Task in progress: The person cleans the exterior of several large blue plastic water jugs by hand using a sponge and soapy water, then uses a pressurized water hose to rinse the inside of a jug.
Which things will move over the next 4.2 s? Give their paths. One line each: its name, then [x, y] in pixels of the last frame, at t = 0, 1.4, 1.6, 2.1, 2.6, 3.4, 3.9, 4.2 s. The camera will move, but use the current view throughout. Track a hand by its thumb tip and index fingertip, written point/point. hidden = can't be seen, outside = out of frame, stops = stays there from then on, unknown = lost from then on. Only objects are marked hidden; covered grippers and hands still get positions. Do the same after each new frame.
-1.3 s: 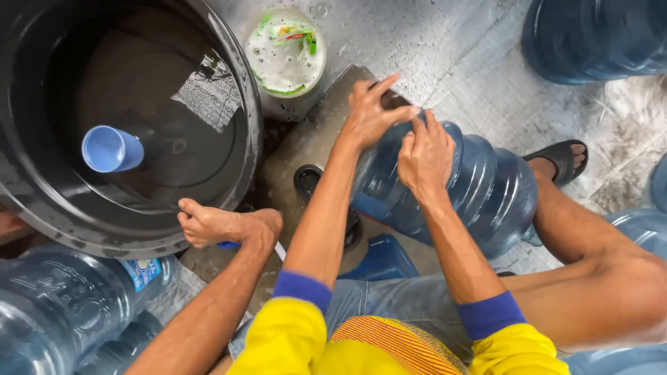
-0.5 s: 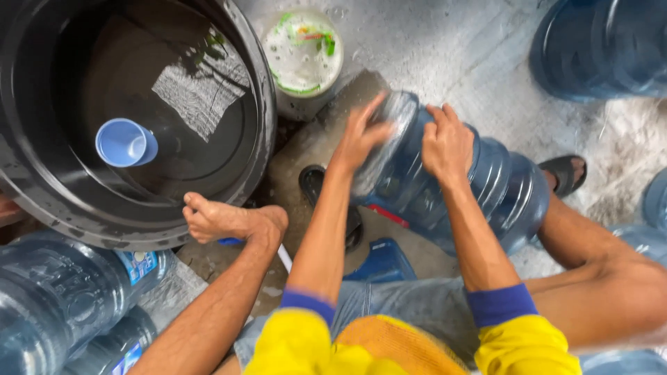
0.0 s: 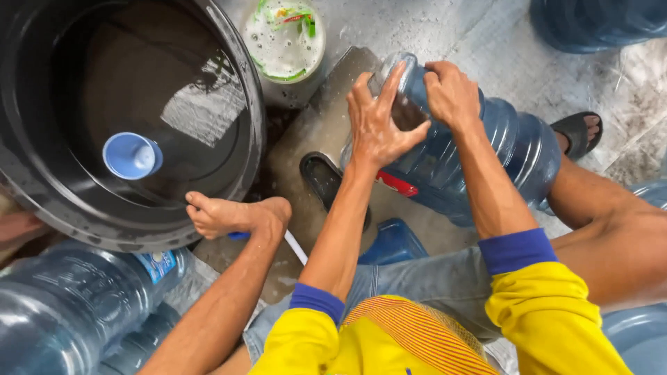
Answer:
large blue water jug with red label: [459, 148] [462, 178] [455, 176] [449, 168] [462, 181] [465, 180] [469, 182] [468, 165]
small dark scrub brush with white bristles: [396, 107] [352, 186] [340, 169] [351, 169] [395, 91] [401, 86] [411, 90] [391, 173]
left hand: [427, 126]/[402, 66] [352, 169]/[348, 160] [329, 163]/[332, 153] [355, 175]/[348, 145] [426, 93]/[387, 82] [432, 85]/[390, 80] [436, 98]/[405, 80] [415, 185]/[379, 135]
right hand: [431, 75]/[426, 65] [417, 105]/[447, 116] [438, 116]/[462, 117] [438, 136]/[452, 121] [433, 155]/[446, 139] [430, 157]/[444, 141] [436, 153]/[449, 139] [447, 127]/[455, 114]

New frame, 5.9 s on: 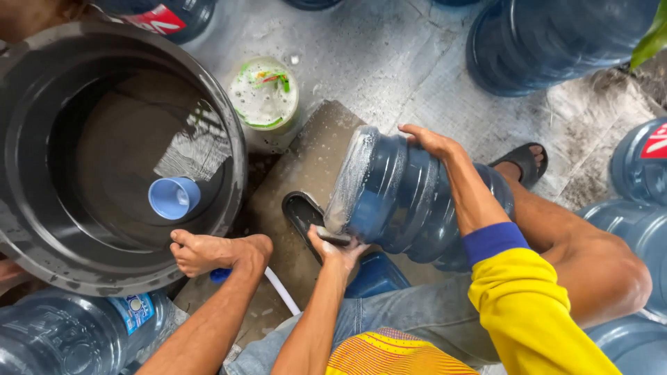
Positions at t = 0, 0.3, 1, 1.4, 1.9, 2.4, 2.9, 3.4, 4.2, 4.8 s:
large blue water jug with red label: [419, 198] [415, 191] [407, 184] [415, 174] [401, 196] [400, 190] [404, 188] [405, 192] stops
small dark scrub brush with white bristles: [333, 236] [325, 224] [304, 194] [353, 218] [309, 202] [316, 170] [327, 161] [345, 125] [319, 190] [349, 125]
left hand: [309, 221]/[330, 231] [317, 216]/[338, 209] [295, 184]/[297, 172] [341, 209]/[350, 203] [332, 214]/[302, 176] [336, 161]/[324, 147] [352, 157]/[323, 136] [388, 138]/[355, 109] [349, 192]/[306, 155] [374, 135]/[352, 107]
right hand: [390, 127]/[400, 141] [388, 169]/[411, 143] [401, 120]/[419, 129] [387, 141]/[417, 122] [385, 160]/[401, 148] [382, 163]/[399, 148] [381, 159]/[401, 146] [395, 153]/[400, 144] [393, 155]/[397, 145] [388, 159]/[394, 147]

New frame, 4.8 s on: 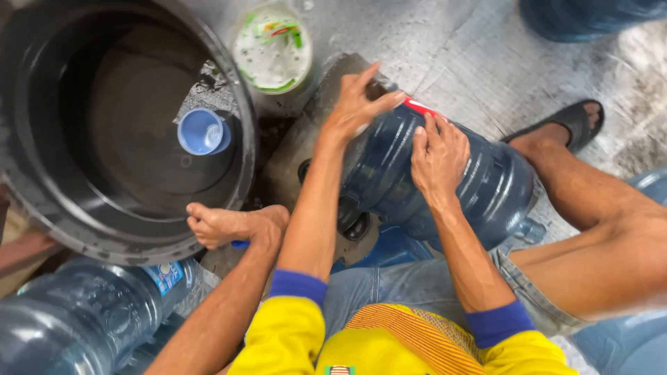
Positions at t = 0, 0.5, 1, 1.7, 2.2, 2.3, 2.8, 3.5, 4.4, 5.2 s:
large blue water jug with red label: [440, 172] [440, 172] [443, 173] [450, 172] [448, 164] [455, 157] [448, 148] [443, 146] [444, 153] [452, 159]
small dark scrub brush with white bristles: [373, 90] [380, 69] [386, 68] [390, 79] [385, 85] [372, 139] [351, 136] [334, 164] [359, 82] [371, 66]
left hand: [404, 103]/[378, 66] [411, 80]/[379, 68] [433, 73]/[387, 58] [421, 89]/[386, 68] [427, 101]/[385, 60] [396, 145]/[362, 97] [377, 144]/[336, 97] [357, 172]/[307, 142] [385, 87]/[360, 62] [419, 86]/[356, 52]
right hand: [419, 130]/[426, 115] [414, 138]/[424, 121] [410, 142]/[423, 123] [413, 131]/[426, 116] [421, 115]/[430, 104] [427, 105]/[433, 97] [439, 86]/[437, 84] [443, 73]/[440, 86] [438, 83]/[437, 95] [433, 92]/[436, 87]

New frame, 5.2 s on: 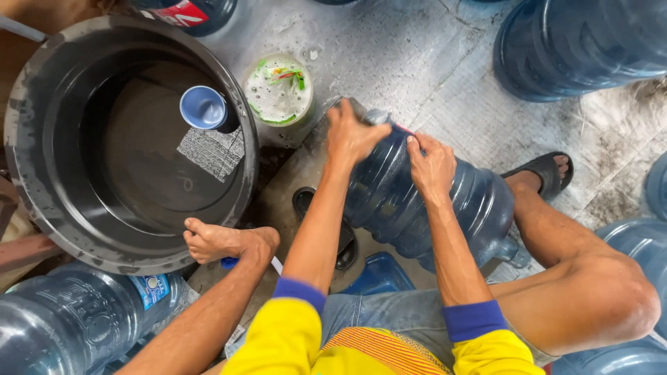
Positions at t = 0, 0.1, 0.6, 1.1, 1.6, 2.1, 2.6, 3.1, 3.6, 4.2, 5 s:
large blue water jug with red label: [427, 196] [424, 198] [423, 190] [415, 219] [424, 212] [426, 209] [428, 211] [433, 212] [432, 208] [437, 196] [425, 193]
small dark scrub brush with white bristles: [356, 112] [363, 114] [318, 197] [325, 219] [359, 159] [352, 171] [367, 164] [365, 178] [354, 206] [348, 189] [331, 195]
left hand: [396, 131]/[345, 101] [398, 123]/[347, 93] [335, 197]/[304, 173] [324, 209]/[320, 198] [391, 164]/[347, 132] [394, 168]/[343, 146] [401, 167]/[348, 132] [399, 183]/[347, 142] [379, 216]/[338, 171] [376, 198]/[337, 154] [330, 176]/[319, 170]
right hand: [410, 137]/[414, 134] [408, 138]/[412, 136] [408, 122]/[416, 124] [379, 215]/[407, 191] [385, 198]/[406, 172] [378, 207]/[401, 180] [376, 211]/[401, 179] [376, 211]/[399, 184] [413, 191]/[408, 171] [422, 141]/[425, 139] [412, 142]/[427, 134]

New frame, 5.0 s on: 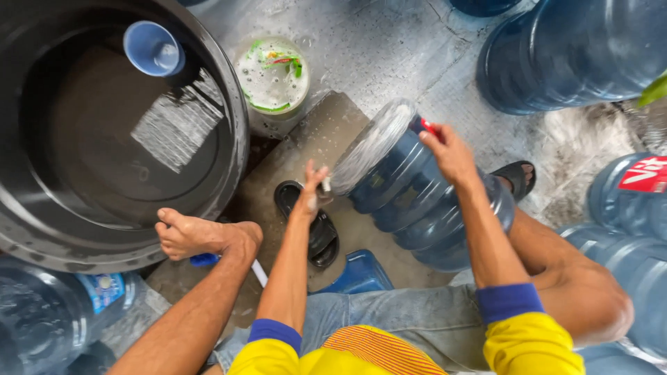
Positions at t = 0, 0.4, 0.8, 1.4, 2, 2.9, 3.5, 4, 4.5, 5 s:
large blue water jug with red label: [425, 187] [379, 183] [384, 176] [384, 181] [375, 181] [387, 174] [397, 172] [400, 173] [407, 171] [406, 171]
small dark scrub brush with white bristles: [323, 186] [315, 170] [341, 151] [346, 133] [337, 155] [337, 153] [335, 156] [315, 178] [336, 156] [330, 148]
left hand: [326, 166]/[310, 160] [320, 160]/[319, 158] [345, 149]/[345, 130] [348, 141]/[346, 125] [338, 163]/[339, 151] [339, 156]/[338, 144] [338, 166]/[331, 151] [316, 183]/[310, 176] [341, 167]/[331, 151] [329, 160]/[327, 141]
right hand: [418, 136]/[428, 130] [383, 169]/[391, 140] [398, 153]/[398, 132] [400, 147]/[400, 132] [371, 162]/[389, 138] [383, 146]/[400, 125] [387, 136]/[404, 120] [390, 140]/[407, 121] stops

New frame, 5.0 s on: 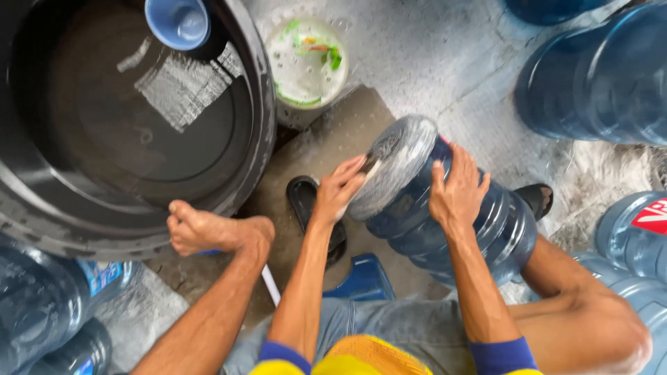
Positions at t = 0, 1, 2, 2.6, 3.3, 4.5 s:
large blue water jug with red label: [442, 203] [428, 198] [453, 220] [448, 213] [464, 208] [474, 209]
small dark scrub brush with white bristles: [366, 168] [385, 130] [376, 159] [401, 129] [423, 135] [419, 170]
left hand: [363, 181]/[363, 160] [388, 139]/[388, 121] [381, 166]/[379, 146] [398, 142]/[404, 122] [428, 153]/[430, 127] [416, 182]/[423, 164]
right hand: [436, 165]/[452, 145] [428, 169]/[443, 145] [430, 182]/[448, 158] [420, 192]/[446, 164] [454, 142]/[463, 130] [470, 143]/[473, 128]

